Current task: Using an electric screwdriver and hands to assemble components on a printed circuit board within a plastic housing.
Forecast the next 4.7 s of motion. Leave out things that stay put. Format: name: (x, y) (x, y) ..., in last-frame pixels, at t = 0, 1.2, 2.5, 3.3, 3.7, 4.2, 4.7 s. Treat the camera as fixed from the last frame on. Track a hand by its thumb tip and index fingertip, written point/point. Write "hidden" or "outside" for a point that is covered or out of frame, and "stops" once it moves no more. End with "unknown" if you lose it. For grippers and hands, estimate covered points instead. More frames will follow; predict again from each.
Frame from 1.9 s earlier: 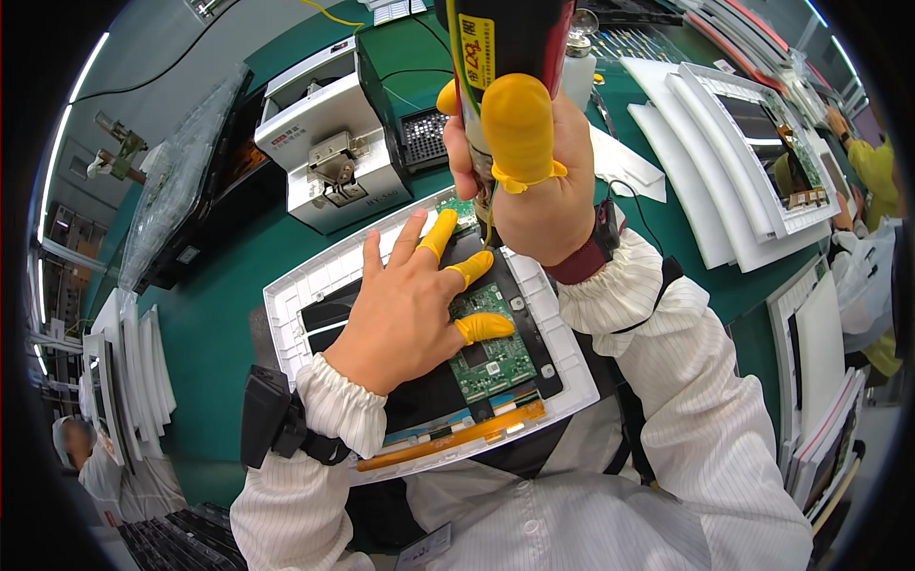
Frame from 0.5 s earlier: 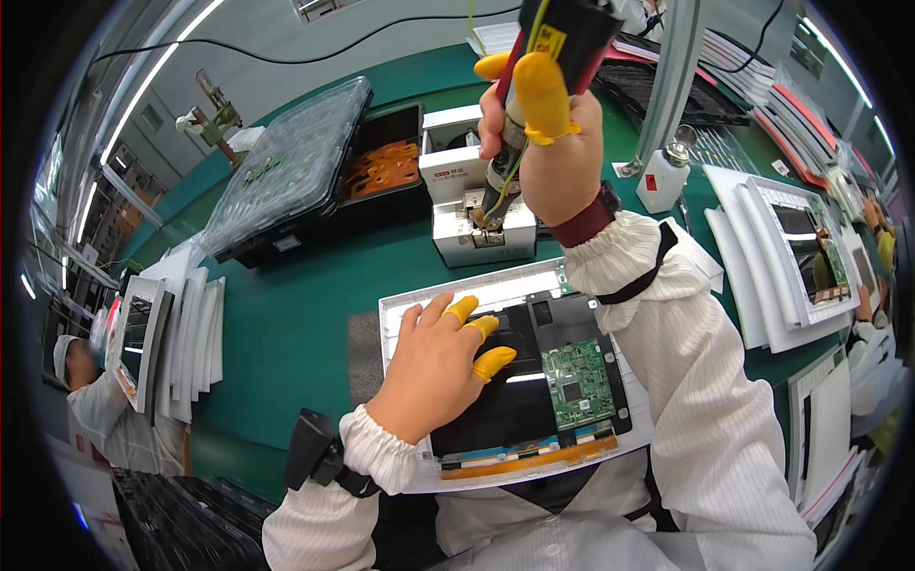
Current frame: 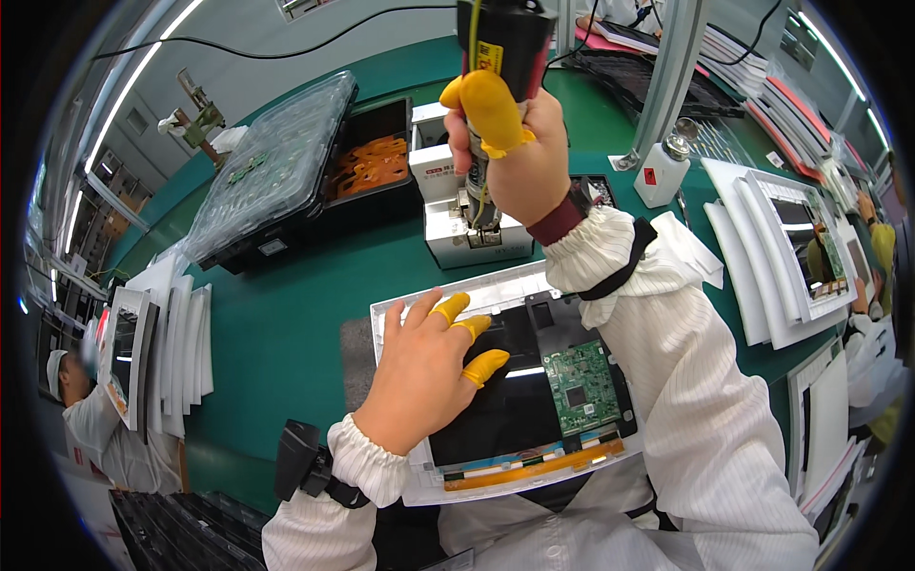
red and black electric screwdriver: (497, 93) (754, 397) (733, 414) (703, 407) (711, 437) (709, 439) (712, 453)
orange flex cable: (555, 465) (565, 450) (572, 429) stops
left hand: (484, 363)/(479, 326) (517, 458)/(531, 450) (551, 441)/(553, 427) stops
right hand: (461, 91)/(443, 97) (822, 429)/(685, 350) (800, 445)/(654, 361) (741, 454)/(611, 347) (739, 472)/(619, 407) (740, 470)/(612, 410) (720, 496)/(593, 405)

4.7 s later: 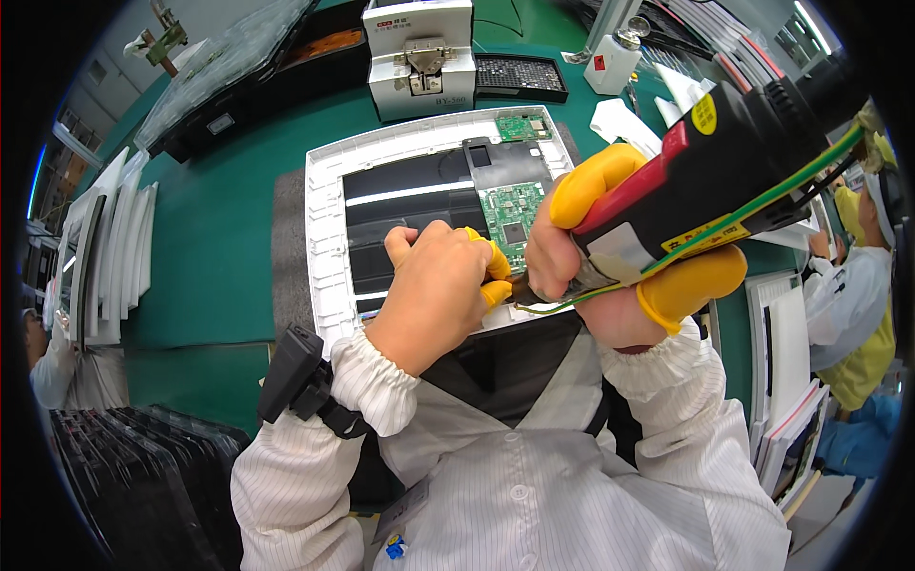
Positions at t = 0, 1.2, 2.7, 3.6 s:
red and black electric screwdriver: (683, 197) (664, 175) (648, 179) (680, 91)
right hand: (715, 231)/(528, 174) (727, 256)/(521, 156) (611, 221)/(514, 173) (665, 51)/(654, 51)

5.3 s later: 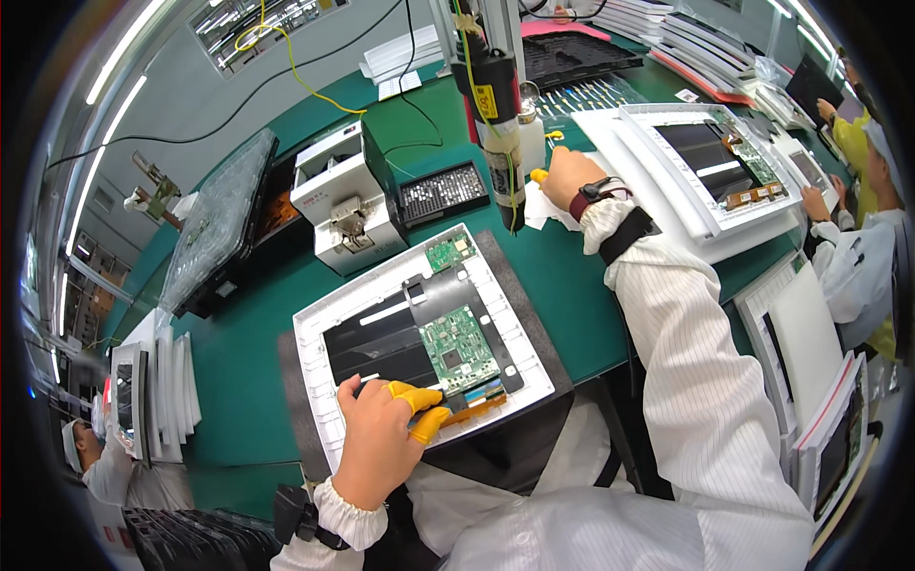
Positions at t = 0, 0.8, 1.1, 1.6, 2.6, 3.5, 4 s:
white wiping cloth: (545, 204) (625, 221) (538, 104) (572, 138) (665, 261) (492, 386) (482, 389)
orange flex cable: (465, 413) (478, 412) (452, 418) (452, 418) (452, 418) (355, 442) (357, 441)
left hand: (436, 417)/(431, 401) (459, 430)/(455, 413) (444, 460)/(439, 445) (405, 462)/(398, 451) (485, 492)/(475, 473) (467, 428)/(461, 412) (467, 424)/(457, 411)
right hand: (547, 184)/(562, 170) (630, 157)/(610, 137) (543, 112)/(537, 104) (520, 125)/(521, 120) (668, 218)/(650, 183) (523, 404)/(505, 400) (520, 405)/(504, 404)

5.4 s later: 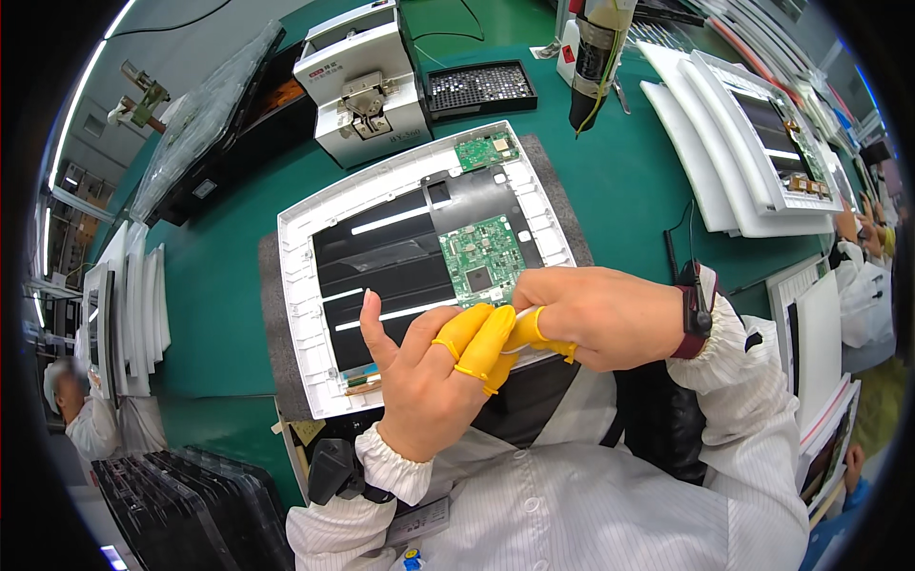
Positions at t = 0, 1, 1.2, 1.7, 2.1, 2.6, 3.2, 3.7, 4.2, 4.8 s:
white wiping cloth: (523, 313) (558, 297) (545, 308) (541, 315) (555, 311) (530, 312) (661, 240) (604, 113) (619, 120) (619, 120)
orange flex cable: (363, 387) (371, 384) (373, 385) (373, 386) (375, 383) (370, 386) (475, 364) stops
left hand: (500, 352)/(497, 324) (515, 349)/(505, 317) (523, 347)/(509, 339) (522, 341)/(513, 307) (525, 341)/(519, 304) (524, 340)/(512, 306) (498, 383)/(474, 347) (431, 386)/(413, 364) (415, 378)/(408, 348) (447, 334)/(448, 325)
right hand: (570, 343)/(550, 338) (614, 316)/(567, 307) (604, 328)/(560, 322) (595, 336)/(566, 329) (602, 334)/(573, 327) (579, 339)/(547, 334) (672, 218)/(650, 195) (613, 97)/(622, 84) (660, 195)/(652, 164) (616, 309)/(617, 289)

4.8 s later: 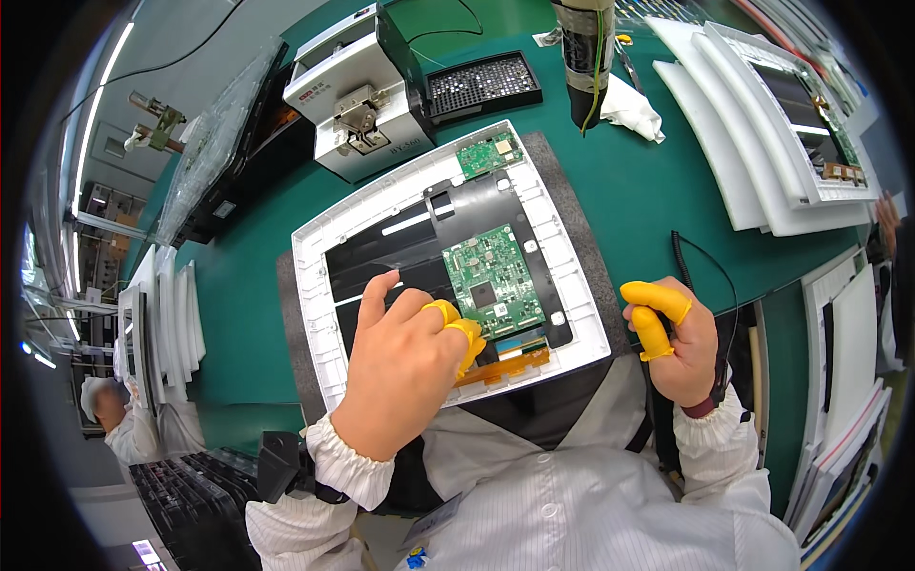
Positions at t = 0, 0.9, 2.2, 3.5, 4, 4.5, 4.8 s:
orange flex cable: (493, 371) (493, 371) (530, 345) (538, 348) (539, 347) (535, 355) (534, 356)
left hand: (454, 348)/(453, 339) (489, 326)/(479, 322) (504, 351)/(496, 331) (511, 356)/(510, 334) (511, 356)/(510, 337) (500, 352)/(498, 352) (499, 362)/(489, 369)
right hand: (632, 317)/(632, 296) (626, 313)/(626, 290) (626, 313)/(627, 289) (562, 342)/(549, 317) (565, 344)/(552, 320) stops

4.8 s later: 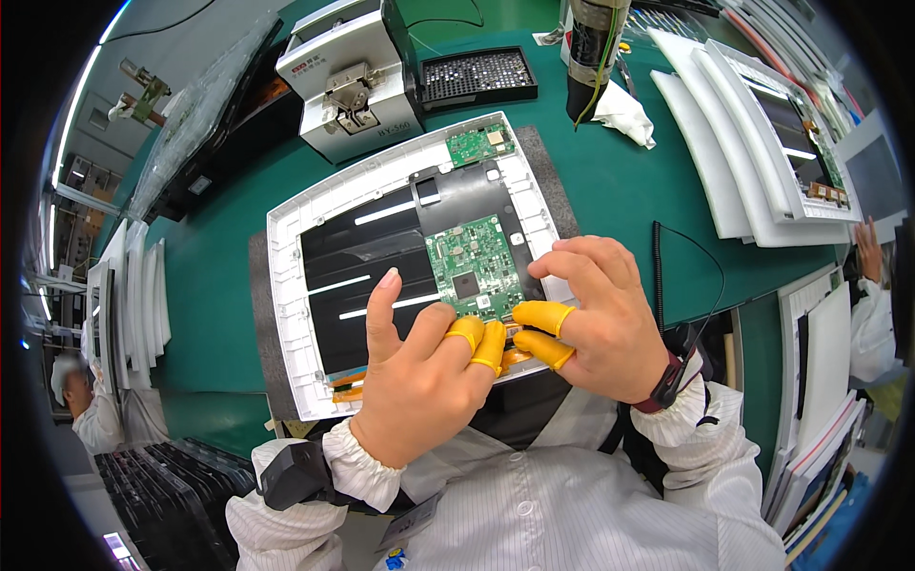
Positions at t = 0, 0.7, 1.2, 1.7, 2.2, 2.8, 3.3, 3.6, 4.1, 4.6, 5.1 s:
right hand: (550, 337)/(541, 314) (549, 340)/(544, 328) (544, 341)/(533, 325) (533, 344)/(537, 325) (541, 341)/(535, 322) (542, 343)/(537, 324) (541, 345)/(537, 329) (542, 347)/(544, 333) (544, 347)/(546, 335) (531, 342)/(536, 321) (544, 345)/(556, 329)

